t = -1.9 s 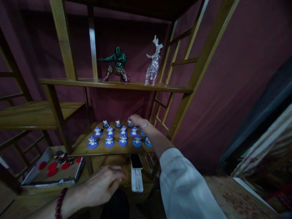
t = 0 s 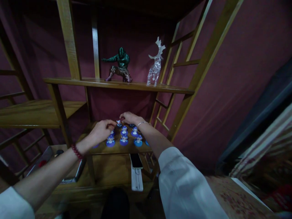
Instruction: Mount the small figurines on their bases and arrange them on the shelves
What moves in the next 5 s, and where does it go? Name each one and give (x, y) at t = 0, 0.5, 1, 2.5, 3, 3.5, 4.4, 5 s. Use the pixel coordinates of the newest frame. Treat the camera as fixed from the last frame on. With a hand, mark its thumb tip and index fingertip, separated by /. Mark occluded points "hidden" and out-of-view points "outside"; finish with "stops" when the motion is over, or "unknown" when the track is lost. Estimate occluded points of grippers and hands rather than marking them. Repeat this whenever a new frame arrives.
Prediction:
left hand: (113, 128)/(117, 126) (117, 121)/(118, 120) unknown
right hand: (123, 122)/(120, 120) (120, 124)/(120, 122) (120, 124)/(119, 122) (123, 124)/(122, 121) (123, 121)/(121, 119) (113, 122)/(110, 120) (106, 123)/(105, 119) unknown

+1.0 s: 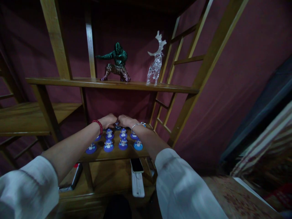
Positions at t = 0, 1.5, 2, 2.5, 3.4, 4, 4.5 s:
right hand: (118, 126)/(118, 124) (121, 126)/(121, 123) (122, 124)/(119, 121) (111, 125)/(108, 123) (103, 126)/(103, 121) unknown

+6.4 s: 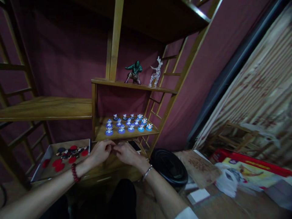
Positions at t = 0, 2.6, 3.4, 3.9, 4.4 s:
right hand: (115, 152)/(112, 154) (76, 165)/(77, 161) unknown

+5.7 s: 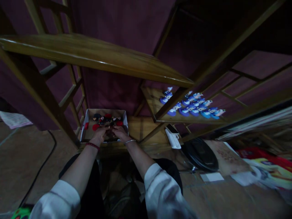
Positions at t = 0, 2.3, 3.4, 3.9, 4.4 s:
left hand: (110, 128)/(109, 126) (109, 128)/(108, 126) (103, 129)/(103, 128) unknown
right hand: (111, 130)/(109, 130) (112, 133)/(111, 132) (110, 134)/(112, 128) (111, 136)/(111, 129) (109, 137)/(111, 129)

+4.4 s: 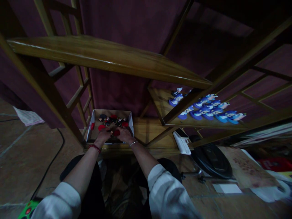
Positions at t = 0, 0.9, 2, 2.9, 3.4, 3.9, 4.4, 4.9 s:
left hand: (112, 133)/(113, 133) (113, 132)/(113, 129) (112, 132)/(113, 129) (109, 131)/(111, 129) (108, 131)/(111, 131) (107, 132)/(110, 131) (107, 131)/(108, 131) (101, 128)/(102, 127)
right hand: (114, 138)/(116, 130) (115, 138)/(117, 130) (119, 136)/(118, 130) (120, 131)/(118, 130) (117, 131)/(115, 130) (118, 131)/(116, 131) (116, 124)/(113, 124) (108, 120)/(105, 117)

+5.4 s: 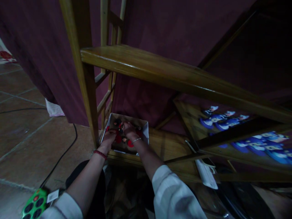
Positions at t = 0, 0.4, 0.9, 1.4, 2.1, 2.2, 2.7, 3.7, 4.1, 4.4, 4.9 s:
small black and red figurine: (121, 127) (122, 129) (122, 131) (120, 130) (119, 130) (119, 130) (119, 131) (127, 135) (128, 137) (129, 140) (131, 141)
right hand: (124, 128)/(121, 126) (126, 129)/(123, 128) (127, 131)/(123, 132) (121, 126)/(118, 119) (121, 125)/(118, 123) (122, 125)/(119, 123) (123, 128)/(121, 127) (130, 136)/(127, 133) (130, 135)/(127, 135) (130, 135)/(128, 134) (130, 139)/(131, 137)

